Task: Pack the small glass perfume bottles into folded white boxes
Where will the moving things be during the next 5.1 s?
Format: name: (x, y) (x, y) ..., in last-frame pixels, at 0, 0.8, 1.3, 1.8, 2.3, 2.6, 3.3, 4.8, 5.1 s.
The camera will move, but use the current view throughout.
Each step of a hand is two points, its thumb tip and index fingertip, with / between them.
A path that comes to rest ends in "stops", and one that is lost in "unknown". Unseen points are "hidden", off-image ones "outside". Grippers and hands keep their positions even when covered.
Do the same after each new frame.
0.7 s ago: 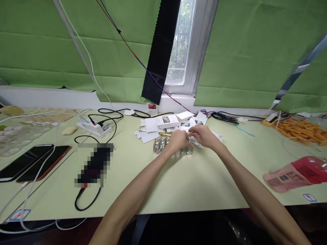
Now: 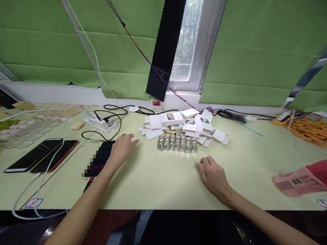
left hand: (138, 139)/(134, 137) (123, 145)/(125, 141) (151, 133)/(152, 134) (144, 131)/(145, 128) (146, 135)/(145, 131) (141, 136)/(138, 131) (141, 137)/(139, 134) (142, 136)/(141, 134) (149, 134)/(149, 139)
right hand: (199, 160)/(201, 163) (201, 121)/(202, 131) (199, 120)/(196, 125) (224, 129)/(223, 128) (219, 134)/(218, 132) (226, 140)/(224, 136) (224, 140)/(221, 136) (224, 140)/(223, 135) (225, 137)/(224, 132)

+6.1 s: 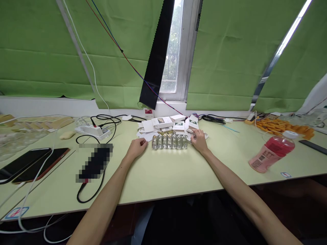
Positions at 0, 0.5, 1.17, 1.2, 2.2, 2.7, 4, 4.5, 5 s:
white perfume box with green flower picture: (193, 125) (194, 127) (195, 125) (195, 124) (164, 142) (161, 132) (157, 132) (159, 132) (161, 133)
left hand: (147, 142)/(147, 146) (147, 142)/(146, 146) (147, 142)/(146, 146) (147, 142)/(146, 146) (159, 142)/(156, 153) (159, 139)/(156, 146) (157, 136)/(152, 131) (158, 137)/(149, 127) (157, 137)/(150, 127)
right hand: (193, 135)/(191, 131) (194, 135)/(192, 131) (197, 132)/(196, 130) (197, 131)/(196, 130) (171, 156)/(166, 156) (163, 154)/(159, 155) (171, 143)/(169, 137) (167, 145)/(167, 135) (167, 145)/(166, 135)

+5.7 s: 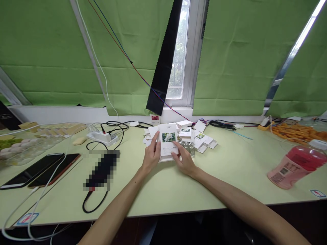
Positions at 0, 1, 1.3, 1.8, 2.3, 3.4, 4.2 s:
left hand: (160, 142)/(158, 132) (167, 152)/(167, 137) (169, 155)/(167, 138) (170, 155)/(167, 137) (169, 153)/(167, 137) (172, 157)/(166, 136) (171, 154)/(165, 138)
right hand: (173, 153)/(172, 142) (178, 149)/(176, 139) (178, 149)/(177, 139) (177, 150)/(176, 139) (178, 150)/(174, 139) (176, 151)/(173, 140) (173, 154)/(170, 142)

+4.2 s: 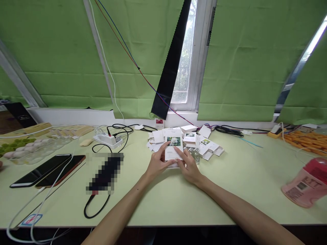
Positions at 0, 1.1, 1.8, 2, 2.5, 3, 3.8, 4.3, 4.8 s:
left hand: (176, 159)/(169, 142) (174, 157)/(172, 144) stops

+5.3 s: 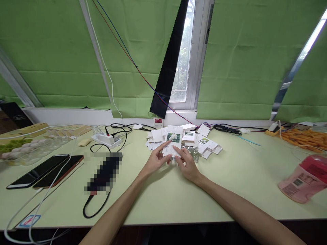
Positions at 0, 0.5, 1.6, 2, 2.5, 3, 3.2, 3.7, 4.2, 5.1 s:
left hand: (173, 155)/(171, 140) (173, 155)/(172, 140) (172, 153)/(166, 136) stops
right hand: (177, 156)/(173, 146) (177, 157)/(173, 146) (177, 156)/(182, 140) stops

